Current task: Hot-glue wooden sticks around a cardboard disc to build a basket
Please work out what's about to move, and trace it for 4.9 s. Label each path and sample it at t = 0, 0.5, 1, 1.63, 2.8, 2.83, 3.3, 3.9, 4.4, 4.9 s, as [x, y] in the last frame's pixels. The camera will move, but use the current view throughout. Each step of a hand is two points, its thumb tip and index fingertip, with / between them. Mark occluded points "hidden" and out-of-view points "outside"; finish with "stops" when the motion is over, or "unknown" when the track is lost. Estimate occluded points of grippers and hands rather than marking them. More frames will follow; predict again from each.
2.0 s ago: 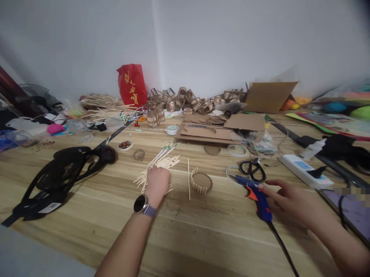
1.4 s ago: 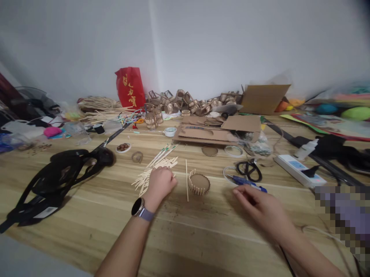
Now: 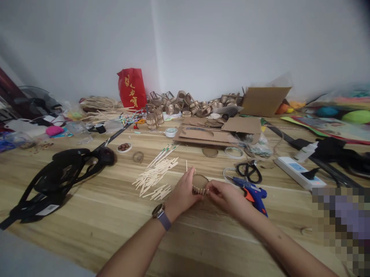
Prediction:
blue hot glue gun: [254, 192] [254, 192] [254, 192] [254, 192] [254, 192] [254, 192] [256, 194] [257, 186] [246, 194] [238, 201]
right hand: [210, 192]/[209, 196] [209, 192]/[207, 195] [210, 190]/[207, 194] [209, 191]/[208, 195] [260, 216]/[262, 215] [260, 217]/[262, 216] [259, 210]/[266, 220] [256, 199]/[256, 199] [234, 197]/[234, 207] [225, 206]/[221, 203]

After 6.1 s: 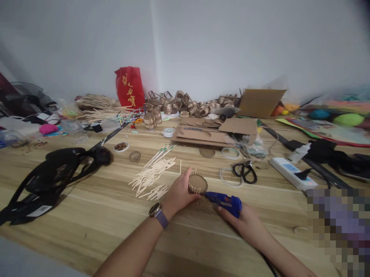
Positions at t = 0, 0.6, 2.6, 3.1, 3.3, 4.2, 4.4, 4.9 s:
blue hot glue gun: [230, 203] [236, 198] [248, 191] stops
right hand: [218, 206]/[213, 200] [223, 199]/[221, 197] [184, 170]/[181, 170] [204, 185]/[200, 186] [202, 186]/[197, 186] [201, 188]/[195, 180] stops

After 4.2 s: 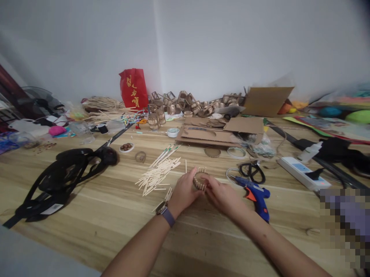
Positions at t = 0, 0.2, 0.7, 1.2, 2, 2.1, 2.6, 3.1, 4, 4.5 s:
blue hot glue gun: [256, 192] [256, 192] [256, 192] [256, 192] [256, 191] [256, 192] [253, 178] [243, 197] [233, 201] [232, 202]
right hand: [208, 188]/[201, 180] [208, 188]/[201, 180] [208, 189]/[201, 180] [208, 189]/[201, 182] [249, 191]/[267, 207] [250, 199]/[268, 209] [248, 189]/[252, 189] [231, 200]/[228, 201] [221, 203]/[216, 197] [221, 203]/[216, 198]

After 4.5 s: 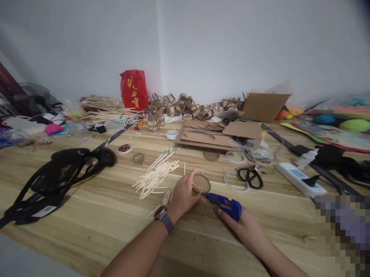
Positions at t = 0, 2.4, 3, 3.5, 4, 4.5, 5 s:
blue hot glue gun: [230, 207] [254, 195] stops

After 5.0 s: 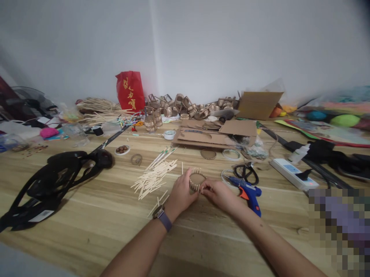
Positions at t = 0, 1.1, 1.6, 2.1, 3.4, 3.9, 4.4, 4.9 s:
blue hot glue gun: [249, 191] [249, 191] [249, 191] [249, 191] [247, 190] [249, 183] [236, 196] [232, 198]
right hand: [204, 190]/[201, 194] [202, 190]/[199, 193] [202, 190]/[199, 194] [202, 190]/[200, 194] [241, 196]/[255, 206] [241, 194]/[239, 190] [224, 200]/[230, 212] [221, 202]/[219, 200]

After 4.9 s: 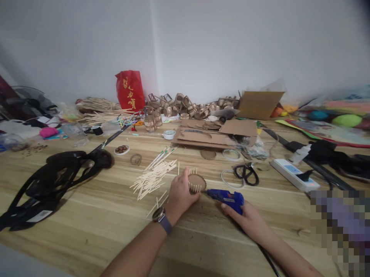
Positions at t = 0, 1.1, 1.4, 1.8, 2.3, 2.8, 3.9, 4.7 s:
blue hot glue gun: [232, 199] [230, 199] [230, 199] [230, 200] [257, 186] [251, 187] stops
left hand: [197, 192]/[189, 168] [196, 192]/[189, 168] [197, 192]/[189, 168] [197, 193]/[190, 168] [186, 180]/[182, 169] [160, 181]/[161, 184] [167, 174]/[168, 176] [197, 186]/[188, 170]
right hand: [220, 203]/[219, 201] [221, 203]/[217, 199] [220, 203]/[216, 198] [220, 203]/[216, 198] [245, 188]/[247, 190] [247, 191]/[253, 203] [240, 184]/[246, 196] [211, 183]/[211, 187]

